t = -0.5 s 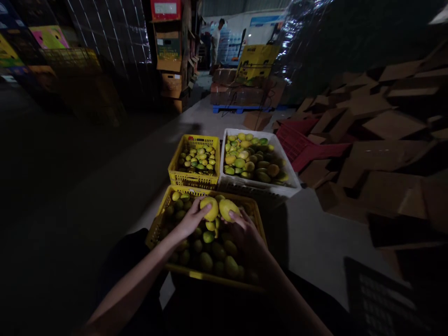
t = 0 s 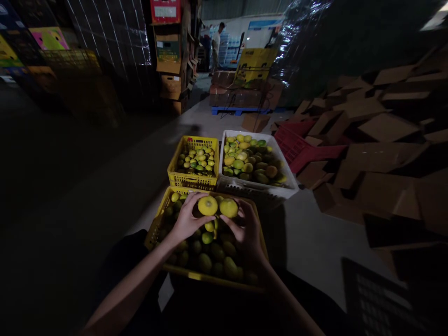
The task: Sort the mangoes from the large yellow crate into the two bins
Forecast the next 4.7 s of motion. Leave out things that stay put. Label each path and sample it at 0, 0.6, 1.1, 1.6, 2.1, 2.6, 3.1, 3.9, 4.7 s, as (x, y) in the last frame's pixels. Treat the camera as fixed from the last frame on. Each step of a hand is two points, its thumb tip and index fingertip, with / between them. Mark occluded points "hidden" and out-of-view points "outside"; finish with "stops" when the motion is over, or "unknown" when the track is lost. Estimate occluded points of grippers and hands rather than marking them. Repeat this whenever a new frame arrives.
round yellow mango: (207, 205) (206, 210) (207, 204) (210, 204) (204, 209) (205, 212) (203, 212) (207, 209) (195, 209)
greenish-yellow mango: (228, 208) (226, 217) (231, 208) (230, 208) (222, 214) (222, 216) (221, 219) (228, 218) (228, 215)
left hand: (215, 218)/(209, 197) (204, 198)/(213, 209) (213, 213)/(204, 198) (207, 207)/(205, 194) (216, 216)/(210, 207) (207, 202)/(207, 207) (201, 199)/(209, 208) (203, 199)/(214, 203) (194, 196)/(198, 193)
right hand: (222, 216)/(233, 202) (231, 207)/(222, 208) (225, 213)/(236, 203) (229, 213)/(232, 202) (217, 219)/(215, 212) (221, 219)/(220, 208) (224, 218)/(221, 213) (220, 227)/(228, 207) (231, 205)/(223, 201)

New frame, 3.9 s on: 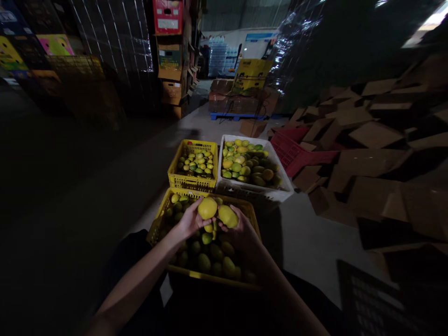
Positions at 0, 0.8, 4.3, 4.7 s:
round yellow mango: (207, 208) (196, 208) hidden hidden
left hand: (204, 198)/(214, 202) (195, 196)/(199, 193) (187, 249)/(179, 241) (169, 196)/(172, 198)
right hand: (220, 225)/(227, 207) (230, 204)/(223, 201) (209, 238)/(206, 236) (218, 236)/(216, 233)

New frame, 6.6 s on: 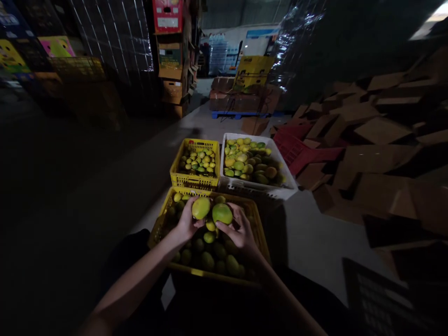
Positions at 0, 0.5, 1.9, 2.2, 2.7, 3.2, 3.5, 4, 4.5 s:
small yellow-green mango: (201, 208) (219, 209) (216, 199) (213, 205) (213, 206) (213, 207) (213, 198) stops
green mango with yellow patch: (222, 214) (239, 210) (236, 203) (231, 205) (229, 213) (229, 213) (235, 205) stops
left hand: (200, 194)/(206, 203) (227, 212)/(224, 207) (211, 198)/(210, 193) (218, 202)/(218, 198) unknown
right hand: (217, 223)/(224, 207) (233, 216)/(240, 203) (246, 204)/(239, 199) (240, 204)/(231, 203) (233, 203)/(223, 209) (231, 202)/(220, 211) (226, 211)/(240, 199) (228, 212)/(242, 197) (241, 208)/(237, 199)

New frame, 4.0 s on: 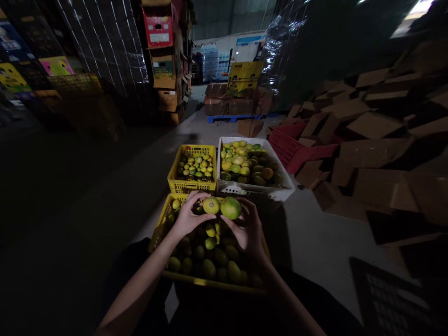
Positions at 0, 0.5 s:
left hand: (216, 216)/(211, 197) (205, 203)/(204, 200)
right hand: (223, 217)/(236, 201) (235, 212)/(231, 203)

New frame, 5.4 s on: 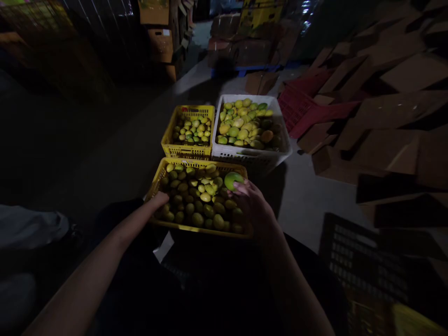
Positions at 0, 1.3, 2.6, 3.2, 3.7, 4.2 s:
round green mango: (233, 181) (212, 182) (215, 173) (213, 170) (214, 175) (210, 174)
left hand: (178, 202)/(177, 196) (188, 173)/(196, 165) (194, 172)/(197, 167) stops
right hand: (236, 184)/(236, 180) (208, 198)/(218, 173) (211, 185)/(220, 167) (214, 179)/(215, 168) (216, 175)/(214, 171) (219, 174)/(216, 173)

